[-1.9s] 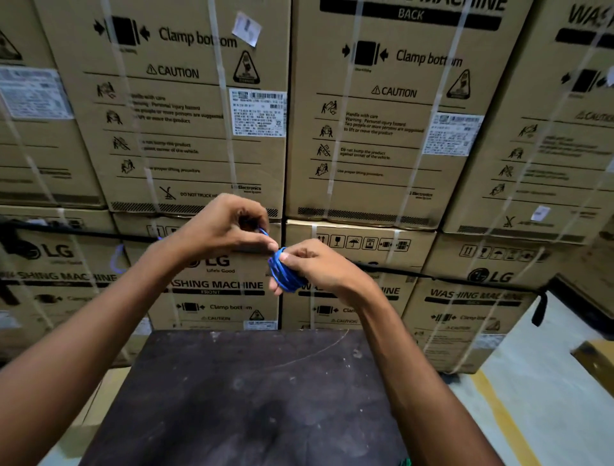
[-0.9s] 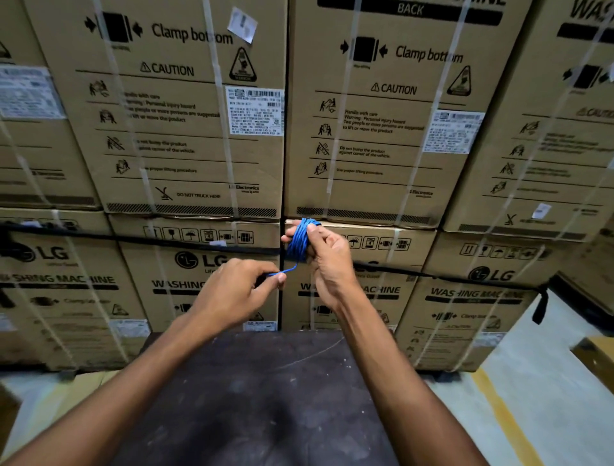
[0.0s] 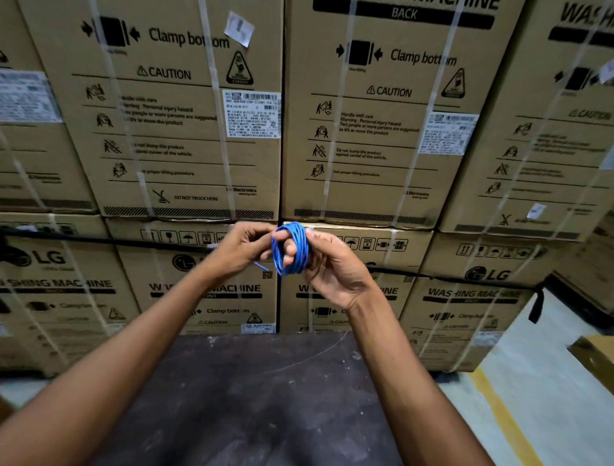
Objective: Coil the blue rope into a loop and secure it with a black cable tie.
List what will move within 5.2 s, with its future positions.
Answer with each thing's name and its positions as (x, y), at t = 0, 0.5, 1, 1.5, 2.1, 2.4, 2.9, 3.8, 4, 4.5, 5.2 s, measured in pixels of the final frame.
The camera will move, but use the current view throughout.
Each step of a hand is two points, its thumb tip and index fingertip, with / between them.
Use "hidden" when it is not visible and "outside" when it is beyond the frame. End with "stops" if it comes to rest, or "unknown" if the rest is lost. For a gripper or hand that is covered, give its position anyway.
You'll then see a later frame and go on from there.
blue rope: (292, 248) (310, 246) (297, 260) (296, 260) (285, 275) (269, 273) (258, 274) (228, 287) (233, 289) (269, 264) (275, 262)
left hand: (283, 235)/(294, 246) (295, 284)/(291, 292) (280, 236)/(289, 232) (288, 242)/(274, 245) (281, 276)/(266, 267) (268, 293)/(255, 274) (252, 282)/(230, 279) (217, 281)/(229, 271) (224, 288)/(238, 281) (260, 259)/(266, 259) (267, 256)/(273, 255)
right hand: (300, 233)/(276, 236) (314, 231)/(301, 235) (297, 242)/(284, 260) (294, 251)/(289, 259) (290, 267)/(287, 274) (273, 261)/(266, 269) (273, 247)/(257, 270) (240, 265)/(237, 285) (243, 267)/(240, 286) (293, 225)/(256, 252) (285, 255)/(286, 248)

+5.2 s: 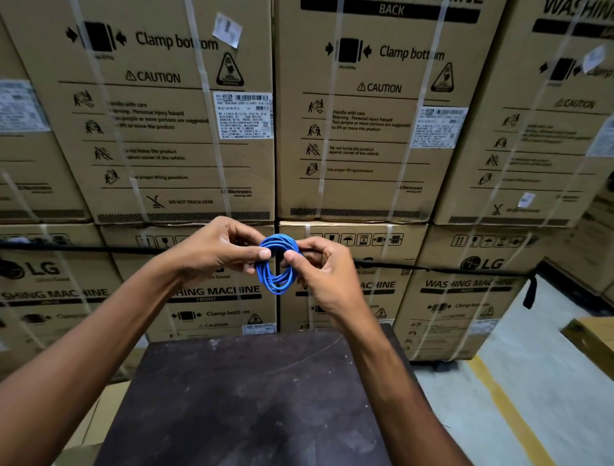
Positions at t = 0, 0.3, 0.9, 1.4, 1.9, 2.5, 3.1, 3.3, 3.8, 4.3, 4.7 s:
blue rope: (277, 263) (285, 266) (316, 268) (348, 317) (376, 393) (366, 415) (360, 399) (357, 389) (356, 391) (366, 391) (365, 384)
black cable tie: hidden hidden hidden (414, 395) (405, 396) (398, 396) (386, 356) (395, 344) (389, 341) (374, 348) (369, 351)
left hand: (269, 258)/(274, 256) (283, 265)/(285, 267) (318, 263)/(316, 269) (348, 317)/(344, 323) (374, 392)/(372, 396) (364, 412)/(361, 414) (356, 396)/(358, 398) (353, 386)/(353, 391) (358, 385)/(349, 390) (363, 385)/(363, 390) (362, 377)/(360, 383)
right hand: (287, 256)/(287, 249) (295, 257)/(295, 249) (327, 265)/(327, 257) (385, 323)/(380, 317) (403, 398)/(407, 396) (401, 407)/(398, 408) (381, 366)/(382, 364) (385, 336)/(384, 335) (385, 321)/(385, 317) (378, 332)/(382, 327) (364, 340)/(365, 338)

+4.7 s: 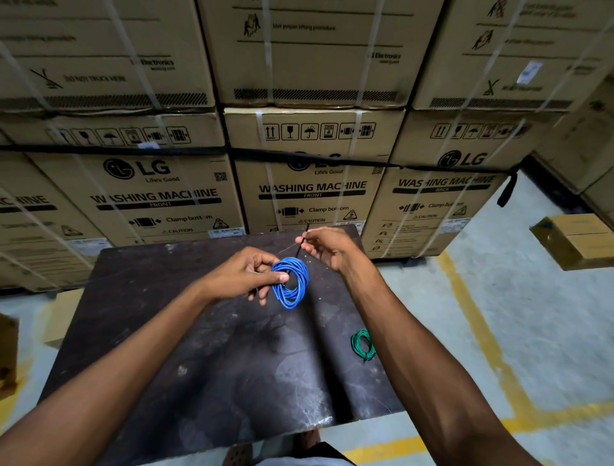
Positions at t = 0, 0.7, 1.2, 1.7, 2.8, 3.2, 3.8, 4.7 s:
blue rope: (290, 282) (287, 283) (284, 278) (279, 276) (281, 272) (278, 266) (276, 262) (279, 270)
black cable tie: (298, 250) (294, 254) (276, 294) (268, 301) (270, 297) (269, 293) (273, 275) (279, 257)
left hand: (288, 276)/(284, 282) (285, 276)/(282, 282) (281, 273)/(275, 279) (278, 271)/(277, 273) (282, 265)/(280, 269) (279, 261)/(278, 267) (278, 260)/(276, 255) (278, 266)/(276, 263)
right hand: (306, 240)/(306, 238) (297, 244)/(299, 239) (285, 248)/(284, 249) (284, 254)/(281, 256) (297, 256)/(293, 252) (275, 301)/(269, 288) (280, 284)/(278, 283) (302, 260)/(301, 257)

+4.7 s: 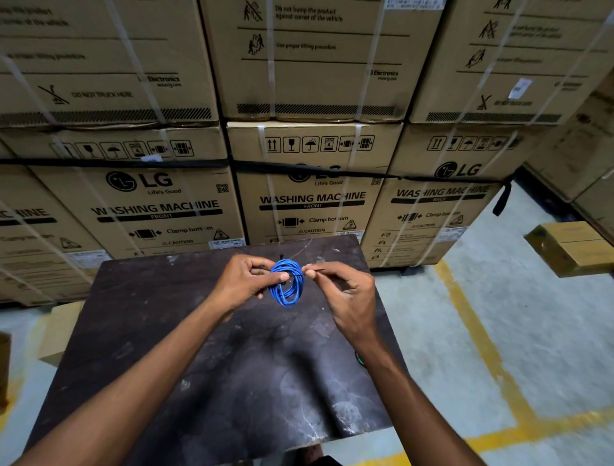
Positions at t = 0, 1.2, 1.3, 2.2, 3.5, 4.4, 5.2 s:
blue rope: (287, 282) (294, 297) (294, 297) (297, 303) (297, 314) (300, 315) (309, 323)
black cable tie: (291, 269) (299, 276) (300, 276) (301, 280) (303, 284) (304, 277) (313, 274)
left hand: (286, 277)/(283, 274) (296, 290)/(295, 287) (297, 291)/(296, 287) (300, 298)/(298, 294) (301, 308)/(300, 287) (300, 303)/(301, 288) (307, 312)/(311, 294)
right hand: (311, 271)/(310, 268) (318, 282)/(320, 286) (318, 283)/(320, 286) (311, 280)/(315, 280) (302, 275)/(302, 275) (311, 255)/(306, 268) (310, 262)/(313, 263)

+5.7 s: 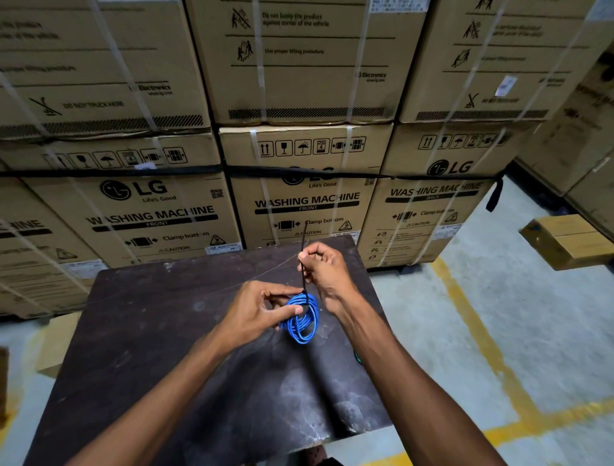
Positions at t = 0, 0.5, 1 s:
blue rope: (302, 318) (302, 302) (341, 302)
black cable tie: (303, 269) (296, 270) (348, 283)
left hand: (301, 309)/(302, 290) (299, 300)/(300, 286) (338, 314)/(343, 298)
right hand: (300, 258)/(303, 258) (318, 272)/(313, 289) (347, 294)/(338, 299)

